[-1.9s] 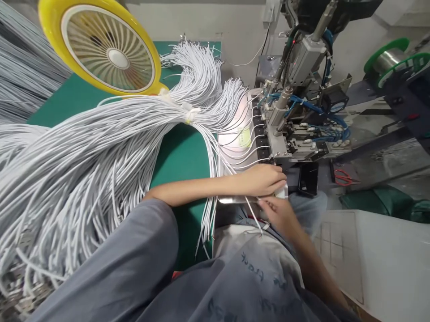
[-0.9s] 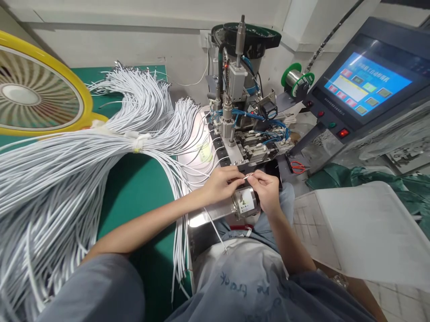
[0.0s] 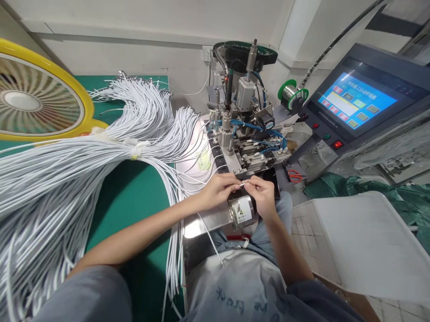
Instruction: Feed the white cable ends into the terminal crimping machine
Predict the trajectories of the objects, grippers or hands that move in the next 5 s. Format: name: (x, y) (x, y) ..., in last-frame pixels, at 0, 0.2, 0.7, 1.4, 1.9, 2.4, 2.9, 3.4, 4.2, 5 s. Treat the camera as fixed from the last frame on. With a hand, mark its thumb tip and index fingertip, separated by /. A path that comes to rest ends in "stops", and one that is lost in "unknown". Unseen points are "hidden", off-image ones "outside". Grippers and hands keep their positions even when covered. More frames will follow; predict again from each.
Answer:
white cable: (241, 184) (241, 185) (242, 184) (240, 186) (240, 187) (239, 187) (237, 189) (236, 188) (230, 180) (225, 179)
white cable: (213, 243) (213, 243) (213, 243) (213, 243) (213, 243) (213, 243) (213, 243) (213, 243) (215, 243) (250, 194)
left hand: (240, 186)/(243, 189) (237, 185)/(240, 188) (237, 189)/(235, 192) (229, 191)/(238, 189) (232, 192)/(237, 189) (232, 192)/(235, 190) (224, 194)/(225, 199) (225, 194)/(224, 198) (233, 192)/(232, 195) (246, 193)/(249, 196)
right hand: (244, 184)/(241, 186) (244, 186)/(243, 189) (248, 184)/(245, 185) (244, 185)/(244, 189) (243, 185)/(243, 188) (241, 184)/(243, 188) (246, 183)/(249, 189) (246, 188)/(239, 185) (216, 247)/(214, 254) (251, 195)/(251, 192)

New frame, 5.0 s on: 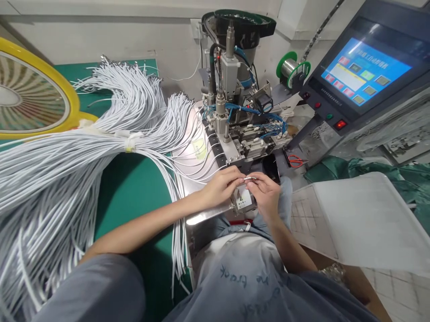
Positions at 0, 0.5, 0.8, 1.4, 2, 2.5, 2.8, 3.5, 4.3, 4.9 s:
white cable: (246, 180) (245, 182) (243, 178) (242, 177) (240, 174) (239, 173) (238, 173) (238, 172) (222, 171) (221, 173)
left hand: (243, 180)/(247, 182) (244, 182)/(245, 186) (237, 180)/(241, 180) (238, 178)/(237, 179) (230, 178)/(234, 176) (230, 180)/(238, 174) (230, 180)/(236, 176) (229, 180)/(236, 174) (217, 175)/(220, 176) (218, 174)/(222, 177)
right hand: (249, 182)/(248, 179) (247, 180)/(241, 183) (246, 178)/(243, 185) (246, 176)/(247, 186) (245, 172)/(243, 175) (242, 173)/(243, 176) (241, 173)/(242, 176) (242, 170)/(240, 172) (217, 216)/(218, 226) (184, 238)/(195, 249)

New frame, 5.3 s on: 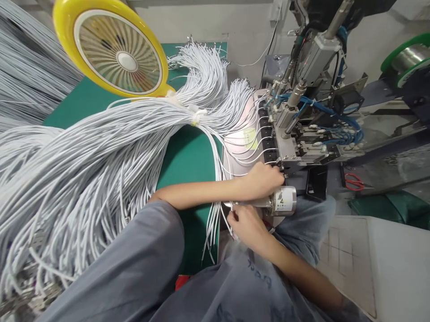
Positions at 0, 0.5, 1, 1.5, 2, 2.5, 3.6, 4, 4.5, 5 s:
white cable: (230, 209) (248, 216) (302, 180) (304, 178) (298, 178) (295, 176) (285, 171) (285, 172) (284, 170) (268, 159)
left hand: (273, 178)/(271, 180) (301, 208)/(288, 206) (300, 180)/(304, 177) (300, 179)/(305, 183) (296, 179)/(297, 179) (290, 172)/(292, 177) (272, 173)/(283, 172) (274, 174)/(280, 173) (273, 174)/(276, 174) (263, 164)/(264, 166)
right hand: (234, 211)/(232, 219) (251, 210)/(245, 202) (301, 182)/(301, 178) (307, 178)/(302, 178) (303, 176)/(296, 178) (299, 178)/(295, 181) (290, 170)/(287, 173) (288, 170)/(287, 175) (287, 169)/(288, 175) (271, 198)/(268, 202)

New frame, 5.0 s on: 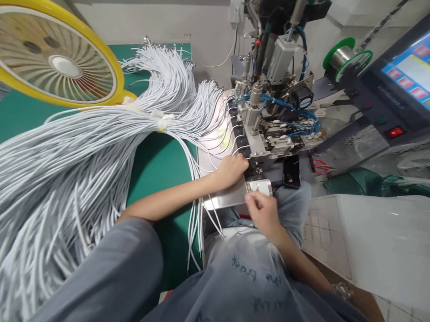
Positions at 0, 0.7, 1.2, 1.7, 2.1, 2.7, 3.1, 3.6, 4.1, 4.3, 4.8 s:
white cable: (217, 217) (262, 173) (266, 166) (266, 169) (266, 171) (263, 169) (262, 168) stops
left hand: (237, 165)/(239, 167) (261, 175)/(262, 177) (260, 168)/(263, 171) (258, 169)/(263, 173) (255, 170)/(262, 174) (254, 167)/(256, 171) (250, 172)/(256, 172) stops
right hand: (247, 197)/(245, 201) (265, 174)/(268, 172) (270, 167)/(267, 165) (267, 171)/(264, 174) (266, 173)/(267, 180) (265, 171)/(268, 182) (266, 169)/(261, 172) (263, 167)/(262, 170) stops

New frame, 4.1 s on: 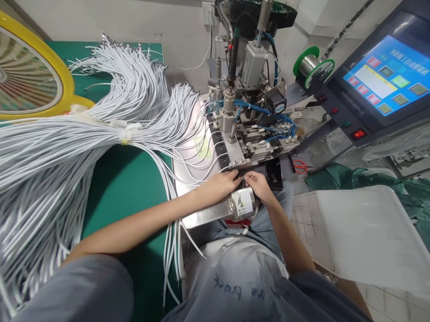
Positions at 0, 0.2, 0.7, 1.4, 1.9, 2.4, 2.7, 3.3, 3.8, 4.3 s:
white cable: (242, 177) (242, 177) (242, 177) (241, 176) (240, 177) (225, 172) (224, 173) hidden hidden hidden
white cable: (194, 243) (194, 243) (194, 243) (194, 243) (194, 243) (194, 243) (197, 247) (246, 183) (246, 180) (246, 179)
white cable: hidden hidden hidden hidden hidden hidden hidden (236, 207) (239, 210) (235, 216)
left hand: (231, 184)/(238, 180) (232, 184)/(238, 180) (233, 184)/(238, 181) (233, 184)/(238, 181) (230, 184)/(232, 184) (220, 176)/(221, 180) (218, 177)/(220, 180) (241, 187)/(241, 188) (243, 183)/(248, 184) (238, 182)/(244, 183)
right hand: (244, 176)/(245, 180) (244, 175)/(245, 177) (244, 175)/(245, 178) (242, 175)/(243, 177) (242, 175)/(246, 182) (246, 198)/(244, 207) (199, 245)/(197, 252) (245, 184)/(249, 181) (252, 181)/(248, 181) (249, 181)/(246, 185)

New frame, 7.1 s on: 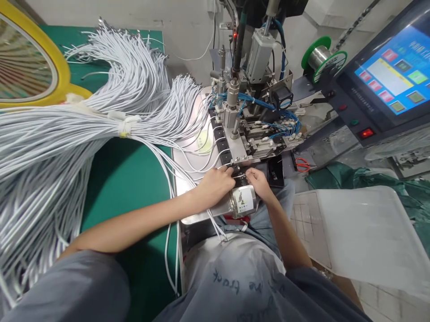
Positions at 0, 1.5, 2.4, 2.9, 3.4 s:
white cable: (218, 227) (250, 183) (249, 182) stops
left hand: (223, 181)/(223, 185) (244, 183)/(248, 182) (240, 181)/(246, 183) (241, 181)/(244, 181) (245, 184)/(245, 185)
right hand: (246, 171)/(249, 178) (252, 184)/(254, 180) (252, 180)/(248, 186) (251, 182)/(248, 186) (251, 178)/(249, 183)

